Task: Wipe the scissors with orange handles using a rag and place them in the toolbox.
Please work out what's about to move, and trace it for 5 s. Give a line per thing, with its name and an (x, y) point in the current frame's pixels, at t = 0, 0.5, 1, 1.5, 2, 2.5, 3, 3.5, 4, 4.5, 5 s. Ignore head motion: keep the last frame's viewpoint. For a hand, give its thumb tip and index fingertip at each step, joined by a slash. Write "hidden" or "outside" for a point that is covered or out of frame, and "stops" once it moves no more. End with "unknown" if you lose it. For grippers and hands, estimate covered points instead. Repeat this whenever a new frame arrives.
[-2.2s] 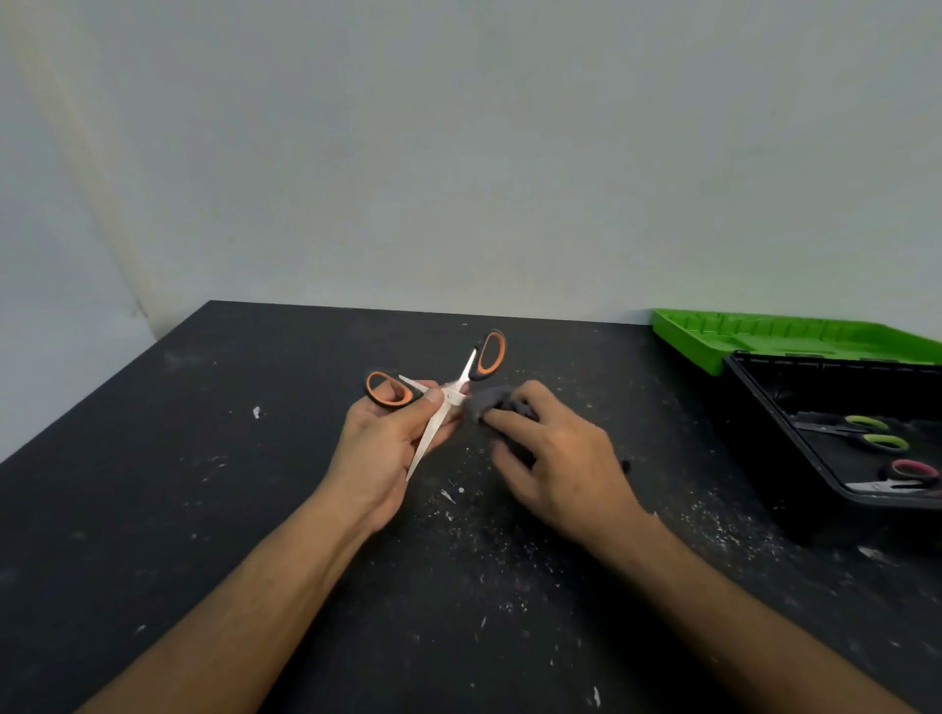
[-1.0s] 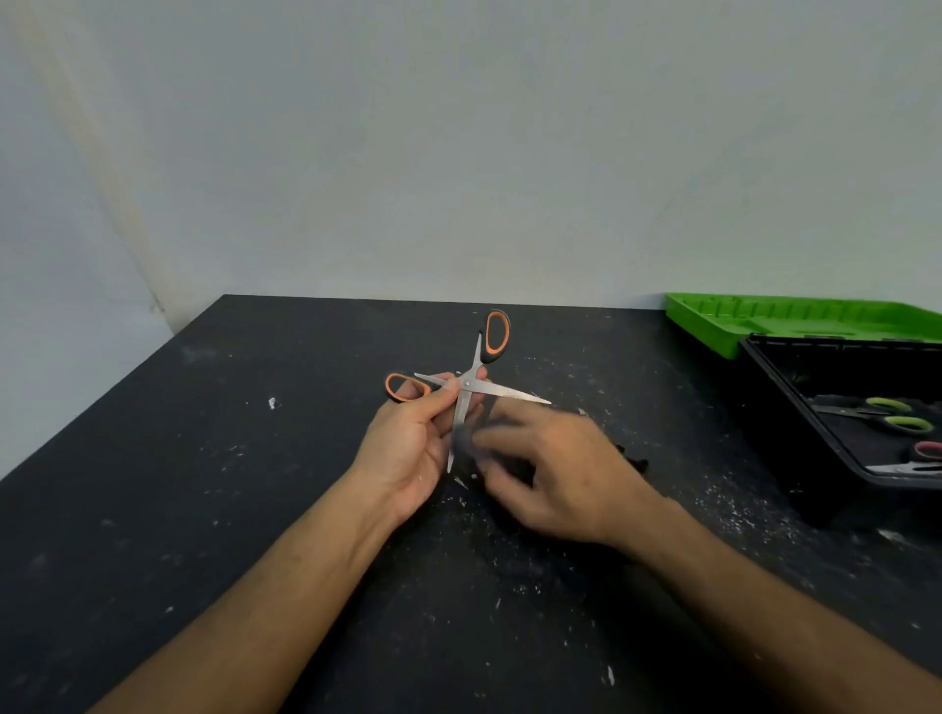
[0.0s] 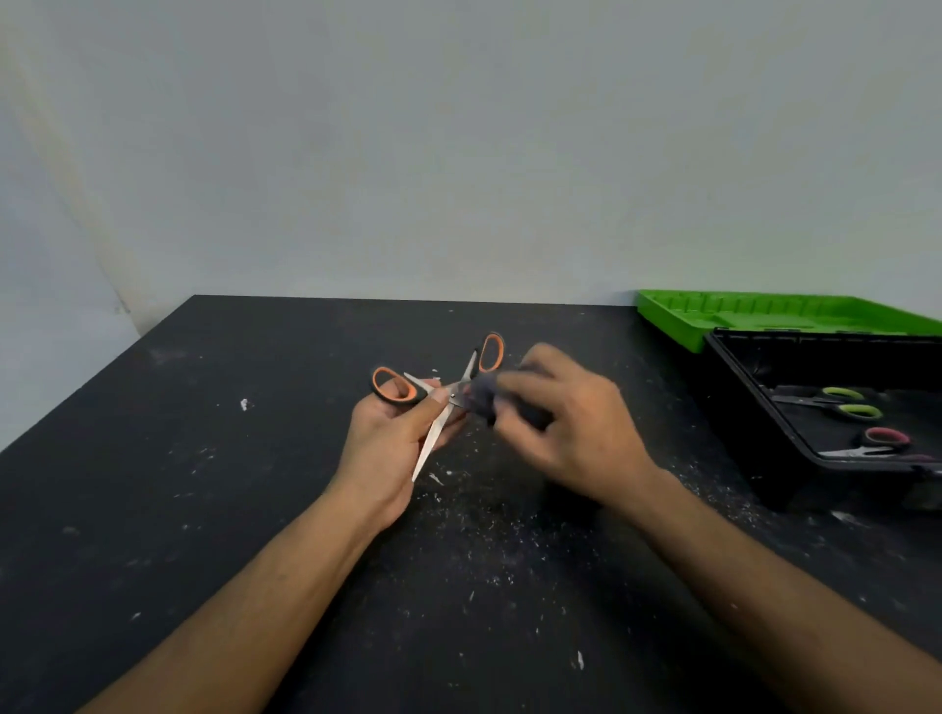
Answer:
orange-handled scissors: (452, 397) (463, 400) (461, 397) (472, 394) (466, 397) (466, 397) (477, 414) (454, 408) (469, 416) (465, 419) (459, 418)
gray and yellow rag: (503, 397) (570, 337) (573, 340) (543, 364) (517, 378) (548, 364) (513, 351) (455, 364) (498, 370) (502, 353) (478, 376)
left hand: (446, 393)/(452, 388) (455, 400)/(459, 395) (458, 397)/(461, 393) (465, 399)/(456, 407) (461, 398)/(465, 392) (452, 398)/(460, 393) (468, 410)/(472, 403) (467, 415)/(485, 396) (470, 411)/(475, 397) (458, 417)/(458, 405) (458, 409)/(465, 390)
right hand: (500, 402)/(488, 393) (556, 321)/(556, 321) (553, 329)/(551, 329) (526, 356)/(522, 350) (507, 386)/(506, 375) (544, 364)/(540, 353) (504, 354)/(494, 340) (424, 354)/(425, 343) (448, 368)/(436, 357) (437, 313)/(435, 304) (419, 330)/(418, 328)

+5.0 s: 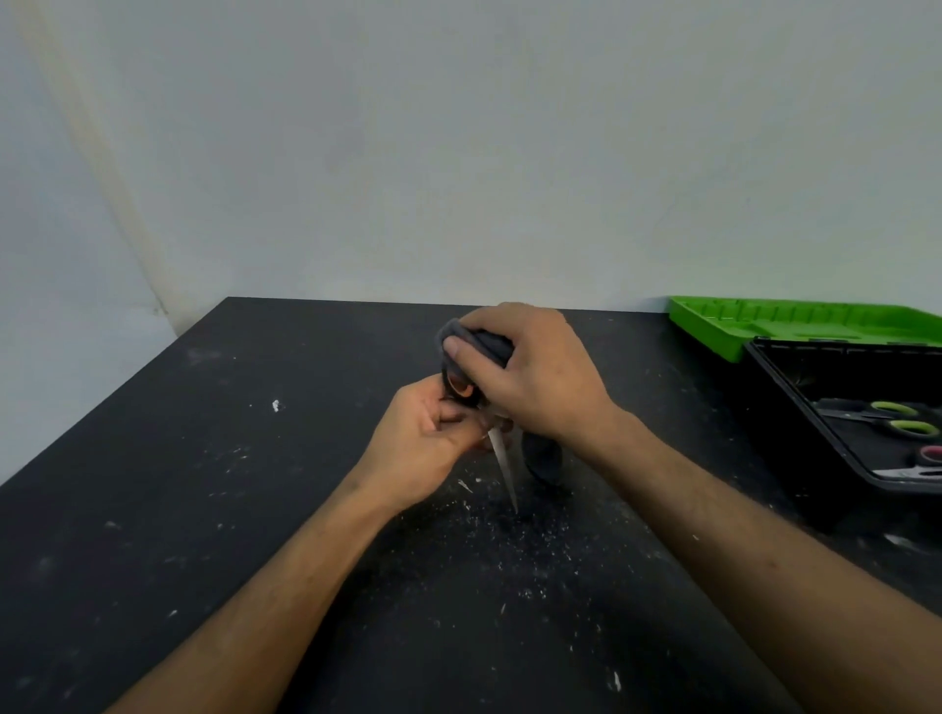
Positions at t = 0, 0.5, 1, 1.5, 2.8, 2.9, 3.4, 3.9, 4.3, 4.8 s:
orange-handled scissors: (490, 425) (497, 421) (499, 442) (507, 436) (473, 400) (486, 388) (592, 371) outside outside outside
gray and yellow rag: (508, 383) (531, 424) (521, 435) (549, 433) (631, 491) stops
left hand: (489, 416)/(497, 397) (491, 415)/(503, 397) (489, 420)/(499, 399) (501, 414)/(505, 408) (467, 396)/(468, 381) (477, 376)/(482, 365) (606, 322)/(609, 362) outside/(927, 329) (910, 439)/(878, 438) (916, 438)/(878, 441)
right hand: (454, 336)/(452, 334) (464, 364)/(472, 354) (457, 382)/(447, 350) (471, 351)/(480, 360) (572, 391)/(573, 396) (569, 351)/(553, 362) (644, 314)/(627, 328) outside outside outside

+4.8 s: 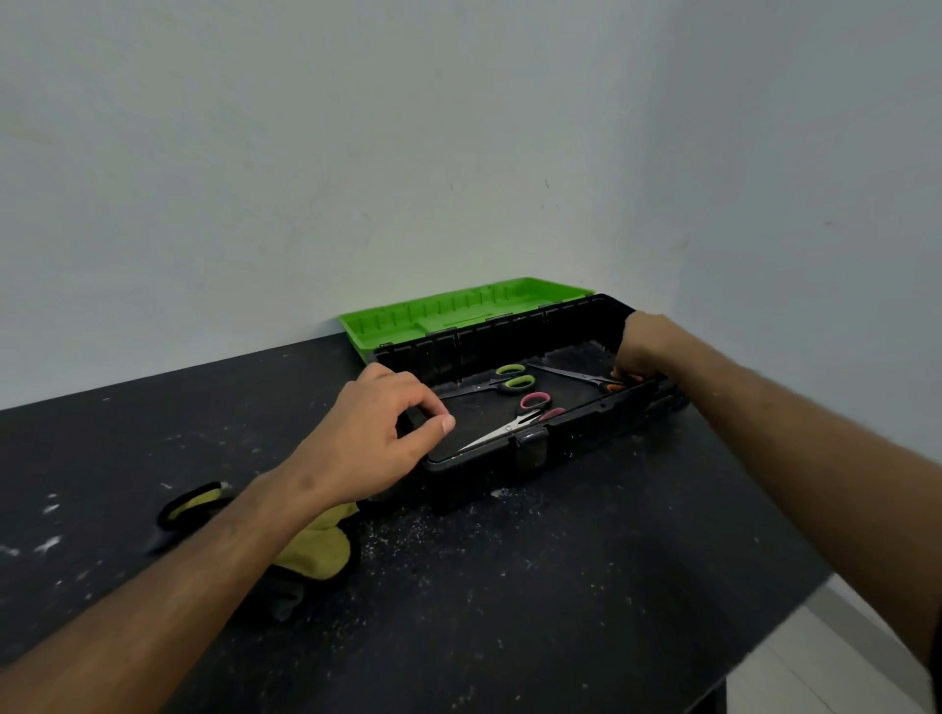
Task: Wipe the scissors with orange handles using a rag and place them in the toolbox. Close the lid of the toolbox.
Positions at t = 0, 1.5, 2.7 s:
green toolbox lid: (462, 311) (465, 268) (557, 351)
left hand: (451, 416)/(448, 422) (378, 330)/(368, 305) (488, 453)/(481, 382)
right hand: (617, 367)/(627, 358) (577, 232)/(588, 219) (630, 427)/(599, 364)

